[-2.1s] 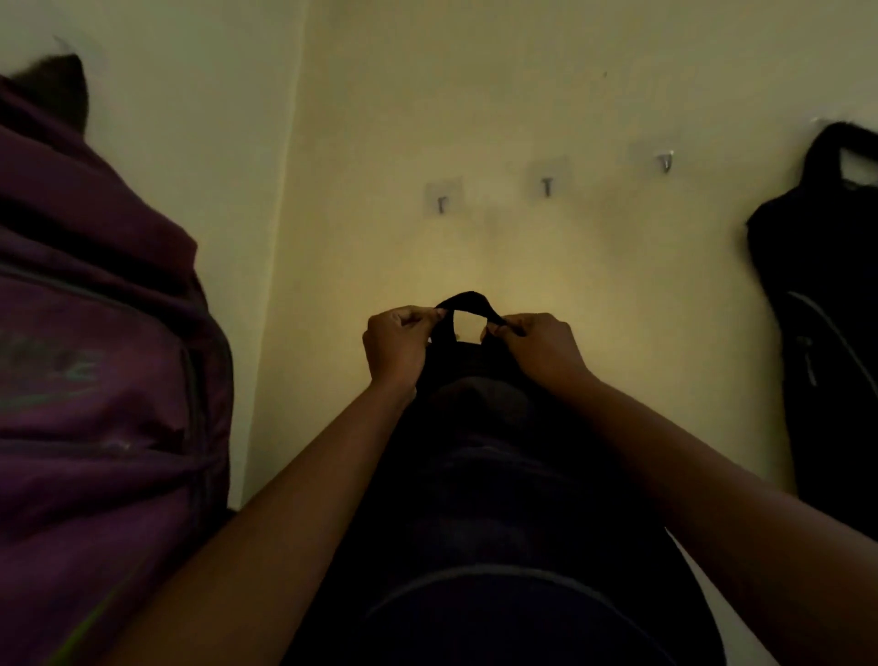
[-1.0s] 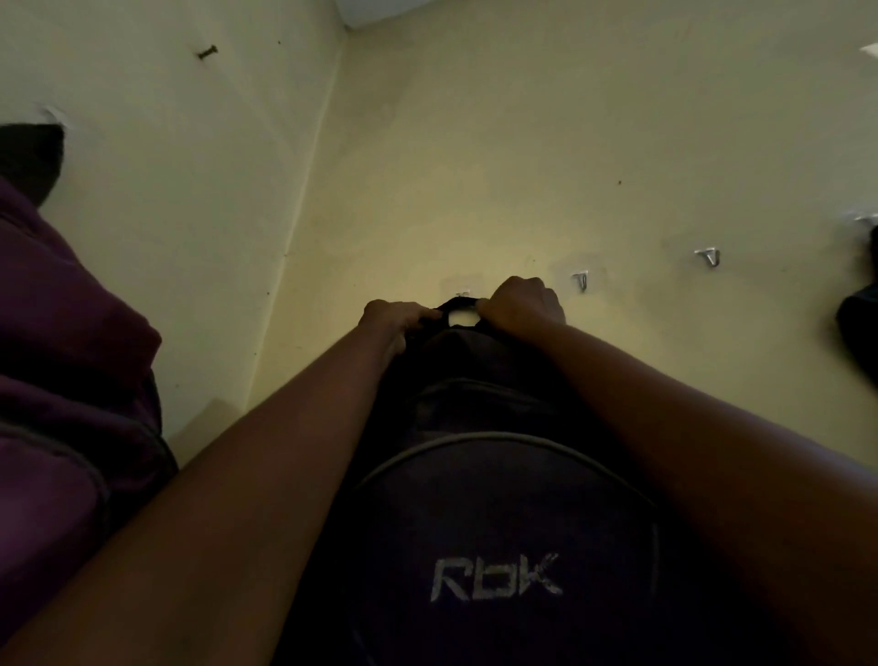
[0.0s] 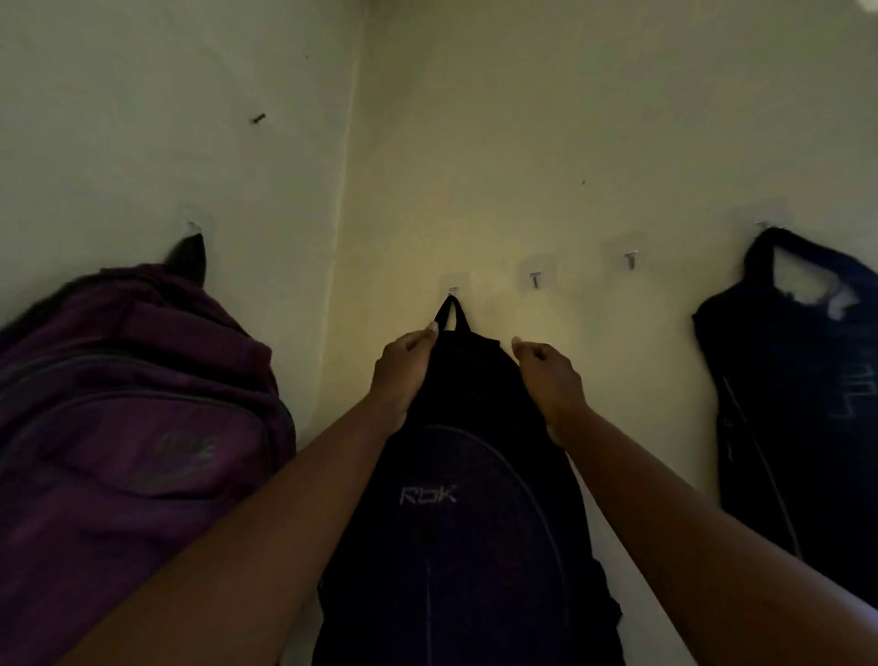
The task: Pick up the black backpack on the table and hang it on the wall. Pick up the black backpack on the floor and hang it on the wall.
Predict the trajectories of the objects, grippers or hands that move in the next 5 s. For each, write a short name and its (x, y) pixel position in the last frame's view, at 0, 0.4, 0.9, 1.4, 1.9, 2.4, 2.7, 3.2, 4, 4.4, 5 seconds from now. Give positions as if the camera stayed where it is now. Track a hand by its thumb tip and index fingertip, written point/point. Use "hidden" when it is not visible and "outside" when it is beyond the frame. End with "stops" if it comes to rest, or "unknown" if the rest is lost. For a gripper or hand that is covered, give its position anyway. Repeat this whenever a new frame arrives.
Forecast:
left hand: (441, 322)/(452, 336) (453, 401)/(460, 412) unknown
right hand: (521, 336)/(517, 344) (572, 408)/(561, 421) unknown

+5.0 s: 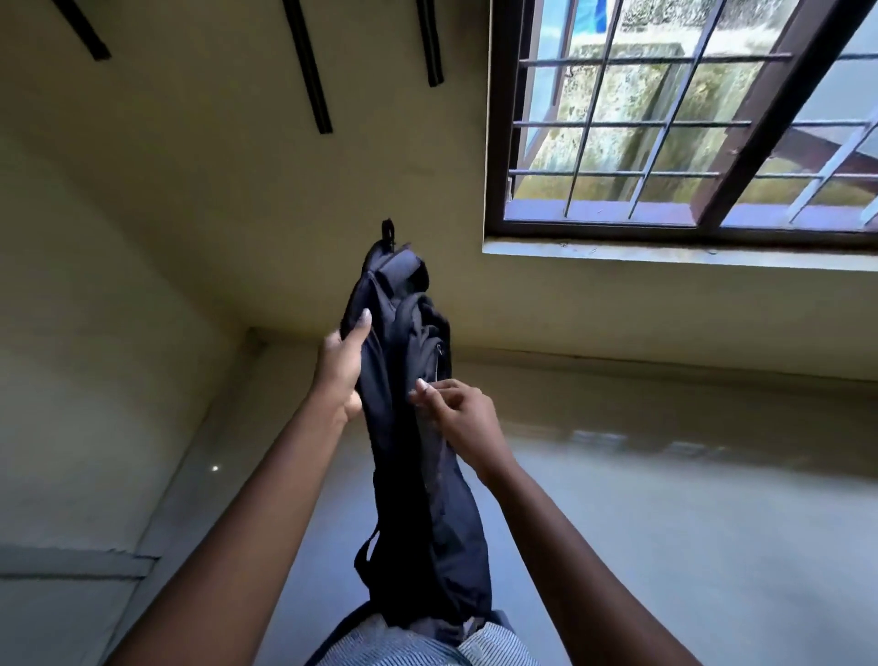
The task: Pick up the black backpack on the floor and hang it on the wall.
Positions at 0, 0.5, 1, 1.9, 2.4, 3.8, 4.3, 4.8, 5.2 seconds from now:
black backpack with green zipper tag: (414, 439) (334, 399) (263, 359) (254, 278) (202, 168) outside outside outside outside
left hand: (371, 315)/(379, 319) (325, 331)/(335, 319) (234, 287)/(234, 277) (208, 169)/(202, 171) outside unknown
right hand: (417, 379)/(408, 394) (390, 293)/(382, 269) (325, 274)/(333, 283) (206, 164)/(209, 151) outside unknown

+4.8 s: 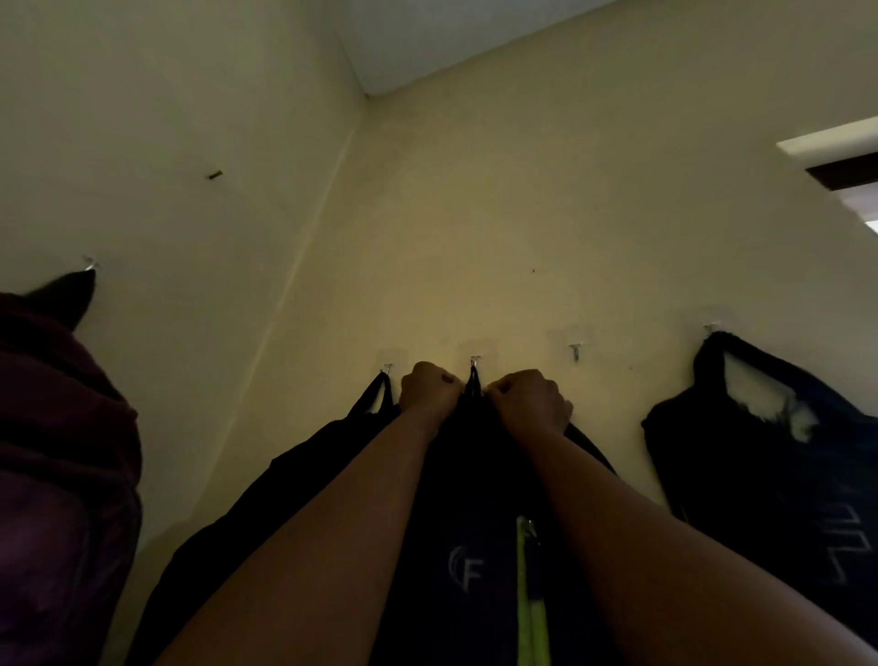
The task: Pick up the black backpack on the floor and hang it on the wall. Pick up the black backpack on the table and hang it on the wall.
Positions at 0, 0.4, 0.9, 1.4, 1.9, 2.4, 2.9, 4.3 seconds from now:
black backpack with green zipper tag: (487, 590) (493, 663) outside stops
left hand: (459, 380)/(455, 385) (484, 394)/(470, 398) outside/(720, 665) unknown
right hand: (496, 382)/(498, 389) (581, 395)/(560, 413) outside unknown

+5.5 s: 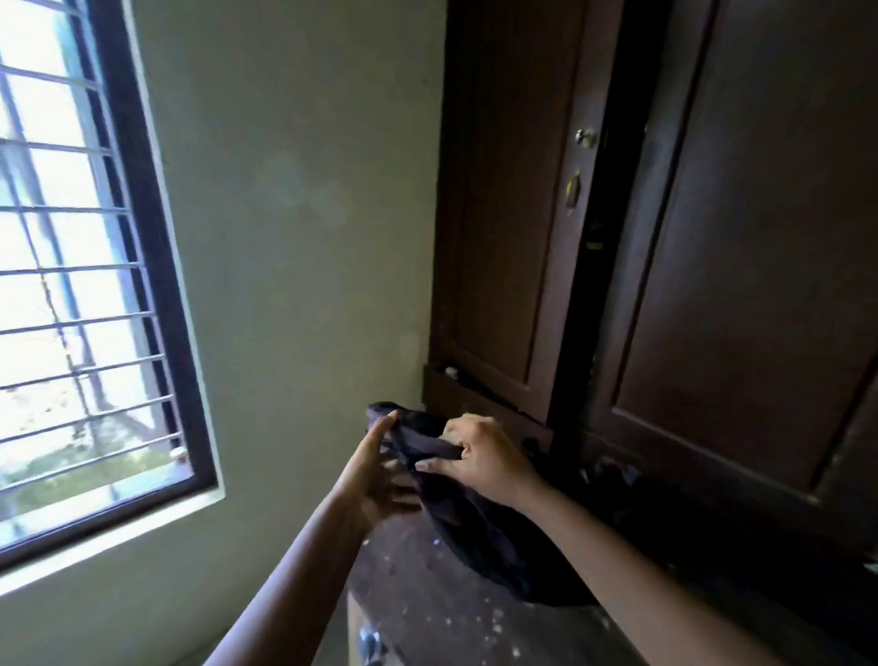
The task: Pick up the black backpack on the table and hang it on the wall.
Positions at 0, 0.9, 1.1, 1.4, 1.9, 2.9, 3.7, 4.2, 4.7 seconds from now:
black backpack with maroon patch: (487, 522) outside hidden hidden hidden hidden hidden hidden hidden
left hand: (403, 415)/(421, 447) outside unknown
right hand: (411, 466)/(448, 466) outside outside unknown

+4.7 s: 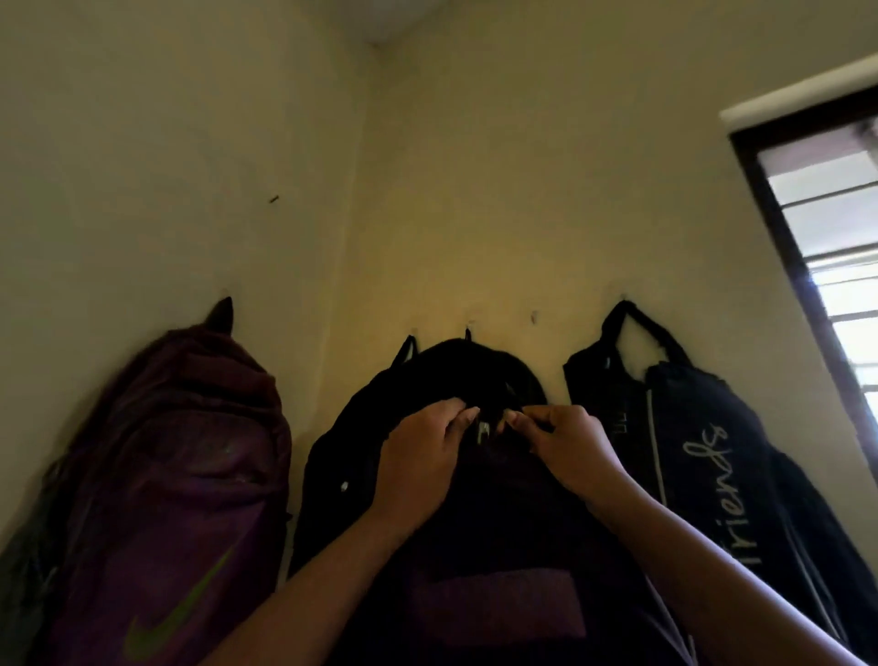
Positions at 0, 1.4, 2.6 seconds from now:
black backpack with maroon patch: (494, 625) (546, 426) (543, 470)
left hand: (477, 394)/(473, 420) (515, 310)/(513, 323) (512, 335)/(517, 335)
right hand: (509, 402)/(502, 426) (538, 307)/(553, 312) (552, 331)/(552, 340)

